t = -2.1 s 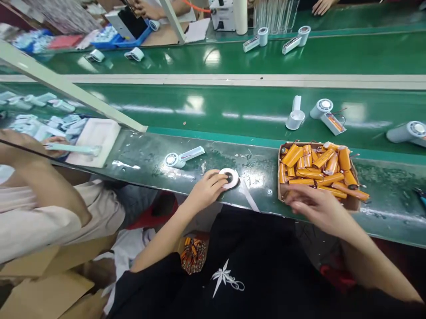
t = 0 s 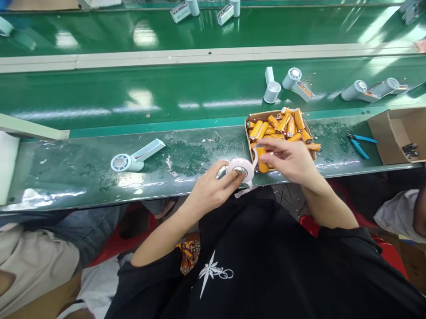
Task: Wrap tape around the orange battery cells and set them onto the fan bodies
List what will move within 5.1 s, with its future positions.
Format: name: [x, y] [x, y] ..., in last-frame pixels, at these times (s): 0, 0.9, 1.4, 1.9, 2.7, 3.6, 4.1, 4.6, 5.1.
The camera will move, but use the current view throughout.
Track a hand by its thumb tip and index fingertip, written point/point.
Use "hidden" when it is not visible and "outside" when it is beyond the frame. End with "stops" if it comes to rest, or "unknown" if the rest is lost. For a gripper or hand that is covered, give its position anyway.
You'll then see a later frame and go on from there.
white tape roll: [240, 171] [204, 167] [204, 167] [204, 167] [204, 167] [204, 167] [204, 167] [205, 168] [214, 157]
orange battery cell: [262, 159] hidden hidden hidden [289, 58] [293, 79] [305, 91] stops
light blue fan body: [271, 87] [271, 87] [267, 88] [262, 88] [271, 91] [281, 86] [296, 84] stops
left hand: [233, 182]/[246, 178] [251, 100]/[252, 101] unknown
right hand: [259, 153]/[253, 140] [336, 124]/[370, 95] unknown

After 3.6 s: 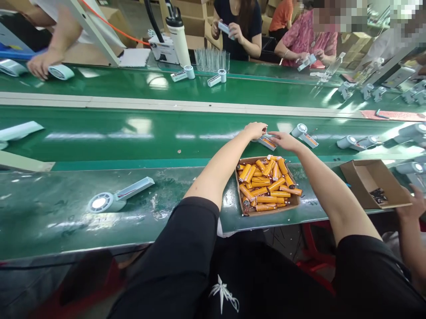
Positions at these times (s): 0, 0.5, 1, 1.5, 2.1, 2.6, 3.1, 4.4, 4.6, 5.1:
white tape roll: [190, 208] [190, 208] [191, 208] [202, 198] [220, 219] [221, 214] [227, 224] [197, 214] stops
orange battery cell: [272, 142] [279, 158] stops
light blue fan body: [265, 139] [272, 152] stops
orange battery cell: hidden hidden hidden hidden hidden [245, 210] [255, 230] [298, 194] [302, 201] [241, 170]
light blue fan body: [118, 197] [118, 197] [118, 197] [118, 197] [118, 197] [118, 197] [118, 197] [118, 197] [125, 192] [212, 151]
left hand: [263, 134]/[265, 135] [253, 149]/[257, 143] [186, 215]/[191, 206] [201, 208]/[205, 203] [214, 227]/[220, 225] [215, 225]/[223, 220] [217, 232]/[229, 231] [181, 216]/[183, 207] [124, 203]/[120, 197] [202, 152]/[210, 153]
right hand: [268, 141]/[265, 139] [284, 146]/[283, 145] [252, 193]/[247, 189] [266, 246]/[262, 248] [254, 255]/[242, 263] [244, 205]/[240, 201] [258, 217]/[255, 196] [303, 190]/[311, 175] [303, 199]/[322, 188] [257, 171]/[276, 154]

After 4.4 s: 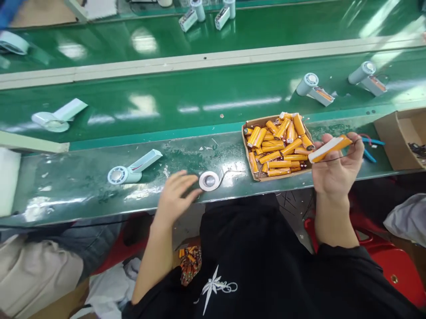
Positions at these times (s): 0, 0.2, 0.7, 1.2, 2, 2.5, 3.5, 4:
white tape roll: [209, 181] [209, 181] [209, 181] [209, 181] [209, 181] [221, 174] [219, 179] [230, 179]
orange battery cell: [330, 149] [335, 158] [250, 90] [223, 111] [231, 87] stops
light blue fan body: [133, 169] [139, 161] [217, 114] [221, 115] [225, 97] stops
left hand: [196, 181]/[196, 174] [144, 172]/[139, 166] [208, 117]/[217, 118] [222, 106]/[226, 105] [222, 144]/[223, 131] [217, 181]/[223, 180] [216, 187]/[225, 185] [227, 188]/[236, 185]
right hand: [331, 149]/[345, 129] [329, 159]/[358, 145] [273, 125]/[301, 97] [227, 115]/[225, 106] [272, 122]/[263, 117] [248, 192]/[242, 185] [257, 146]/[256, 144] [271, 112]/[264, 104]

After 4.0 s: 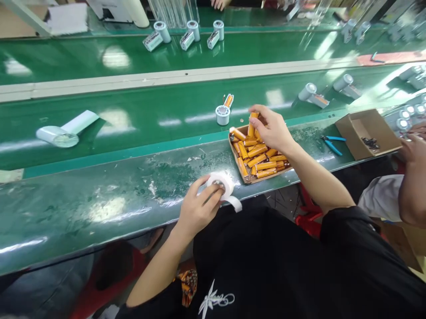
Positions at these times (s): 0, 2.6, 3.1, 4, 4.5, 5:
white tape roll: [220, 186] [196, 163] stops
orange battery cell: [253, 124] [310, 140] stops
left hand: [217, 195]/[226, 191] [343, 219]/[358, 220] [336, 208]/[347, 196] [312, 199]/[348, 189] [344, 206]/[354, 191] [357, 207]/[348, 184]
right hand: [250, 120]/[242, 113] [300, 143]/[315, 135] [304, 142]/[321, 134] stops

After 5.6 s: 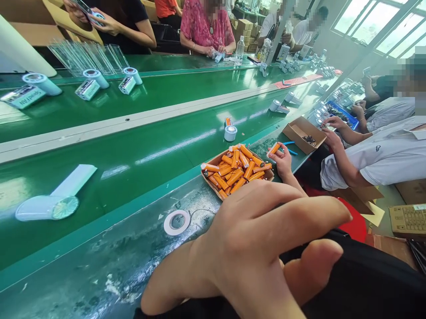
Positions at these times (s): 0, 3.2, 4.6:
orange battery cell: [274, 149] [223, 120] [182, 158]
light blue fan body: [57, 196] [157, 164] [174, 163]
left hand: [349, 236]/[344, 224] [149, 171]/[160, 169] [171, 162]/[175, 163]
right hand: [268, 154]/[276, 144] [220, 133]/[221, 108] [187, 163]/[175, 159]

